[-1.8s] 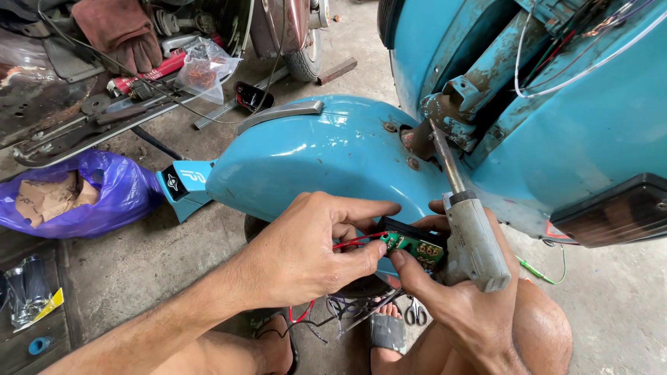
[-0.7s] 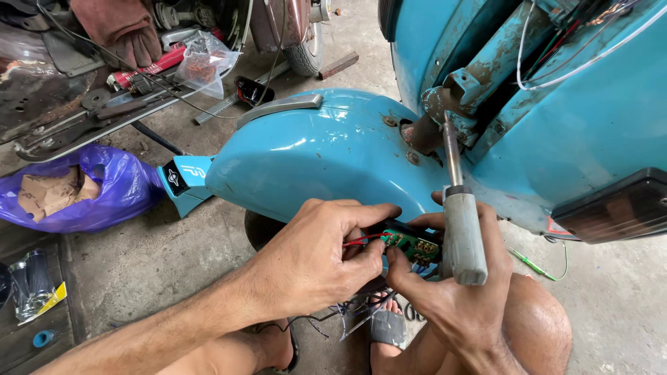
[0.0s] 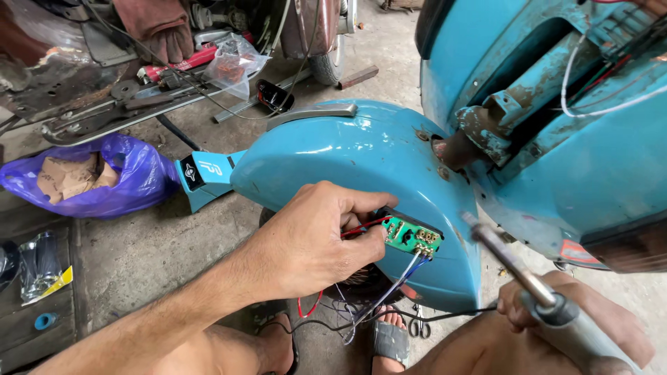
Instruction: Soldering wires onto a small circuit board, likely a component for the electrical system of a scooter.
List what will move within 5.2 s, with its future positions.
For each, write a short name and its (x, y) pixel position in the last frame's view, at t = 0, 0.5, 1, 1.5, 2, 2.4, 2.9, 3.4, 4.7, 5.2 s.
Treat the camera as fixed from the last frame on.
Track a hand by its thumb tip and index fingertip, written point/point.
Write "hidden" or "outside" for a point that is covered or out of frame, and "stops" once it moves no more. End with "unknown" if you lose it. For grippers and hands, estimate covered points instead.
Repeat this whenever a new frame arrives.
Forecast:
grey soldering iron: (565, 323) (497, 312) stops
left hand: (379, 233)/(400, 212) (368, 241)/(358, 254) (375, 239)/(351, 250) (373, 240)/(352, 249) (374, 241)/(350, 245) (374, 241)/(353, 250) (375, 243)/(353, 250) (374, 243)/(351, 249) (375, 242)/(353, 252) (377, 239)/(376, 251)
right hand: outside/(533, 321) (516, 334)/(486, 327) (515, 342)/(486, 333) (513, 335)/(496, 335) (509, 337)/(489, 334) (512, 336)/(499, 338) (518, 338)/(510, 339) (518, 335)/(506, 341) (527, 340)/(512, 345) (511, 332)/(501, 341)

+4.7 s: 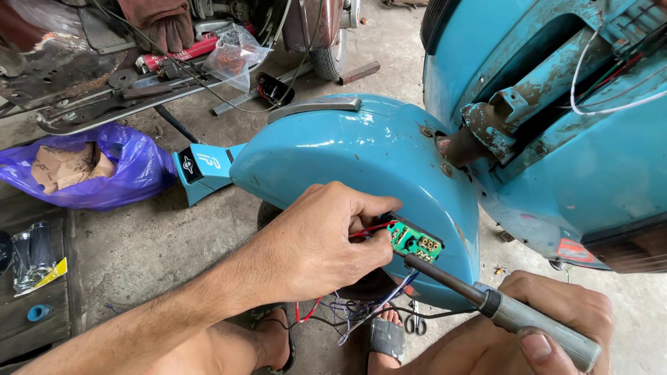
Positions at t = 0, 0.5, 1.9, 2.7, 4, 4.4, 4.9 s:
left hand: (381, 237)/(360, 246) (384, 234)/(381, 246) (384, 234)/(364, 246) (383, 235)/(359, 242) (384, 234)/(366, 245) (385, 233)/(371, 245) (385, 236)/(388, 242)
right hand: (538, 338)/(519, 342) (521, 329)/(508, 338) (520, 332)/(508, 339) (507, 328)/(491, 334) (527, 334)/(506, 336) stops

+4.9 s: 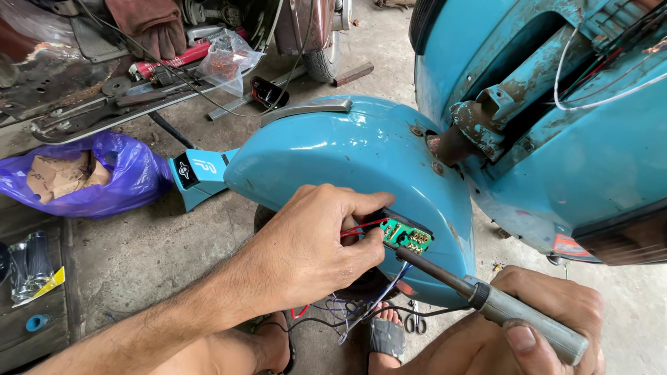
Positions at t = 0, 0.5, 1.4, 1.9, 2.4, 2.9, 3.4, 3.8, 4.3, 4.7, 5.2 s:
left hand: (375, 235)/(378, 241) (374, 232)/(377, 239) (376, 235)/(386, 235) (376, 233)/(373, 246) (374, 234)/(372, 246) (375, 235)/(366, 247) (374, 237)/(368, 245) (375, 238)/(386, 234) (374, 237)/(373, 246) (375, 238)/(374, 246) (377, 238)/(396, 218)
right hand: (509, 323)/(492, 332) (507, 326)/(492, 332) (503, 328)/(489, 334) (519, 325)/(504, 337) (510, 322)/(499, 335) (519, 326)/(502, 329) (501, 326)/(490, 336) (506, 325)/(508, 340) (515, 326)/(498, 335) (515, 326)/(499, 330) (508, 326)/(491, 330)

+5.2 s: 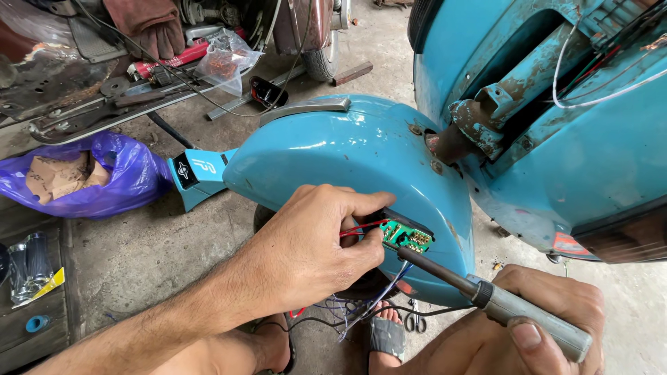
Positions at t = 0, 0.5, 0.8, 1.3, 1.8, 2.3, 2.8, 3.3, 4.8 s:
left hand: (376, 238)/(395, 218) (374, 236)/(379, 241) (376, 236)/(396, 213) (376, 237)/(397, 218) (377, 238)/(397, 215) (376, 239)/(398, 216) (377, 240)/(398, 211) (379, 239)/(398, 210) (380, 241)/(399, 205)
right hand: (507, 325)/(491, 328) (502, 322)/(493, 335) (511, 326)/(500, 333) (521, 326)/(502, 329) (513, 325)/(500, 330) (517, 326)/(503, 333) (511, 329)/(495, 327) (529, 329)/(507, 329) (511, 331)/(496, 336)

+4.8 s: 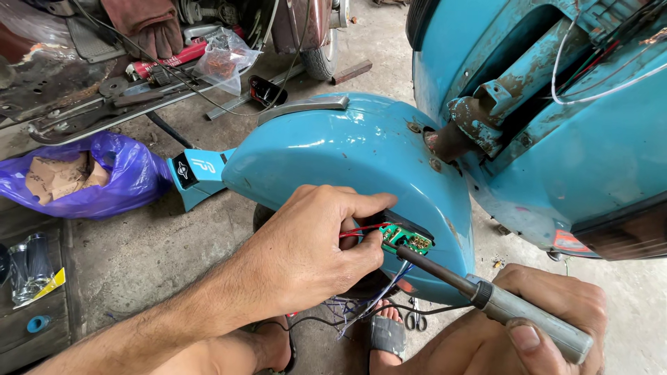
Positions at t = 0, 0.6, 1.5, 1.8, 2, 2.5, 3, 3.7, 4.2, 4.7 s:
right hand: (508, 327)/(495, 332) (523, 329)/(498, 330) (508, 331)/(492, 336) (527, 331)/(505, 330) (502, 332)/(490, 332) (518, 326)/(500, 331) (513, 336)/(491, 329) stops

